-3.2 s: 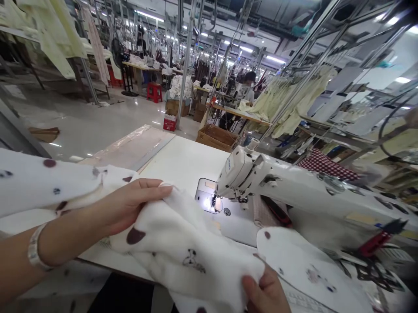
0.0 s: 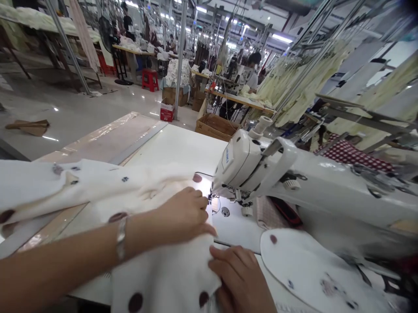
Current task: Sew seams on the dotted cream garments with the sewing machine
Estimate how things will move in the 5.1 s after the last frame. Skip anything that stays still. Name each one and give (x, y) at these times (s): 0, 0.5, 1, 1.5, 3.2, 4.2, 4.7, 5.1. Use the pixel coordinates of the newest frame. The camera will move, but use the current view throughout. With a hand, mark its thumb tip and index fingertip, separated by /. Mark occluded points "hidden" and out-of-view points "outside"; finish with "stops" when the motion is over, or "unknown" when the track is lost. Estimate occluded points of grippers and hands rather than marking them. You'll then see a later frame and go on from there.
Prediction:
cream fleece garment with brown dots: (147, 209) (144, 213) (144, 196) (143, 182) outside (109, 265) (119, 225) (119, 232)
left hand: (217, 238)/(203, 228) (210, 304)/(202, 285) (202, 256)/(209, 236) (199, 228)/(200, 224) outside (200, 201)/(199, 204) (191, 238)/(197, 220) (190, 281)/(200, 248)
right hand: (221, 272)/(210, 266) (223, 295)/(210, 285) (215, 258)/(206, 254) (215, 237)/(206, 233) unknown

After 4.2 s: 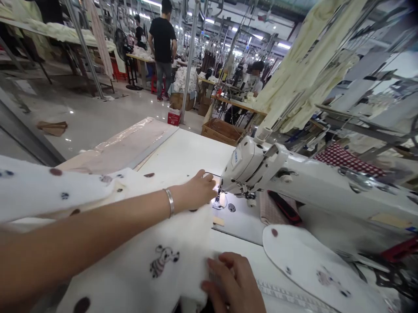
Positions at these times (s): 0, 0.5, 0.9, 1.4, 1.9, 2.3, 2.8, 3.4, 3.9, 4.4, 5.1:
cream fleece garment with brown dots: (140, 239) (147, 209) (147, 215) (155, 199) (159, 198) (165, 201) (164, 197) (169, 181) (169, 177) stops
left hand: (210, 196)/(209, 198) (203, 224)/(208, 211) (203, 256)/(211, 233) (215, 226)/(220, 204) (216, 225)/(221, 204) (211, 226)/(215, 229) (213, 218)/(215, 220) (214, 193)/(210, 196) (189, 225)/(197, 213) (199, 223)/(200, 225) (209, 202)/(210, 198)
right hand: (209, 278)/(207, 265) (203, 278)/(201, 266) (226, 248)/(212, 240) unknown

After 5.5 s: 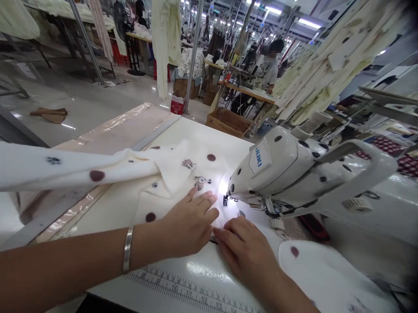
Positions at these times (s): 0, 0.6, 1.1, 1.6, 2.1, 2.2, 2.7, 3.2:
cream fleece garment with brown dots: (171, 177) (178, 170) (179, 171) (177, 171) (180, 170) (181, 170) (180, 168) (177, 160)
left hand: (212, 226)/(214, 219) (220, 206)/(223, 200) (222, 206)/(223, 200) (223, 213)/(223, 204) (221, 213)/(217, 220) (222, 212)/(218, 219) (223, 212)/(218, 217) (205, 184)/(216, 194)
right hand: (221, 234)/(215, 232) (231, 221)/(227, 221) (228, 219)/(224, 218) (227, 228)/(223, 226) (231, 225)/(223, 223) (239, 216)/(231, 215) (238, 224)/(234, 214) (243, 209)/(239, 207)

